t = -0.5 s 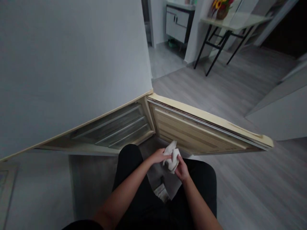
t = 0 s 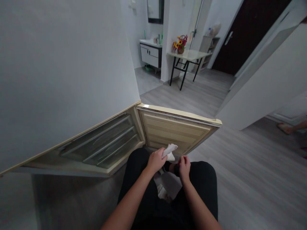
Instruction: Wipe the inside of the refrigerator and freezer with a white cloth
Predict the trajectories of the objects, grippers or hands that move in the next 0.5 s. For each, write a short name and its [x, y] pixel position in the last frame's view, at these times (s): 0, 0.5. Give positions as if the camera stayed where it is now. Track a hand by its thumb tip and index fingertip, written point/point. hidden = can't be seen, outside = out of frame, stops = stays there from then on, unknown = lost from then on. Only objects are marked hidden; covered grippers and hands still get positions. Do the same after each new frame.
white cloth: [168, 167] [153, 170]
left hand: [166, 156]/[166, 153] [159, 176]/[160, 171]
right hand: [179, 157]/[178, 160] [152, 173]/[150, 170]

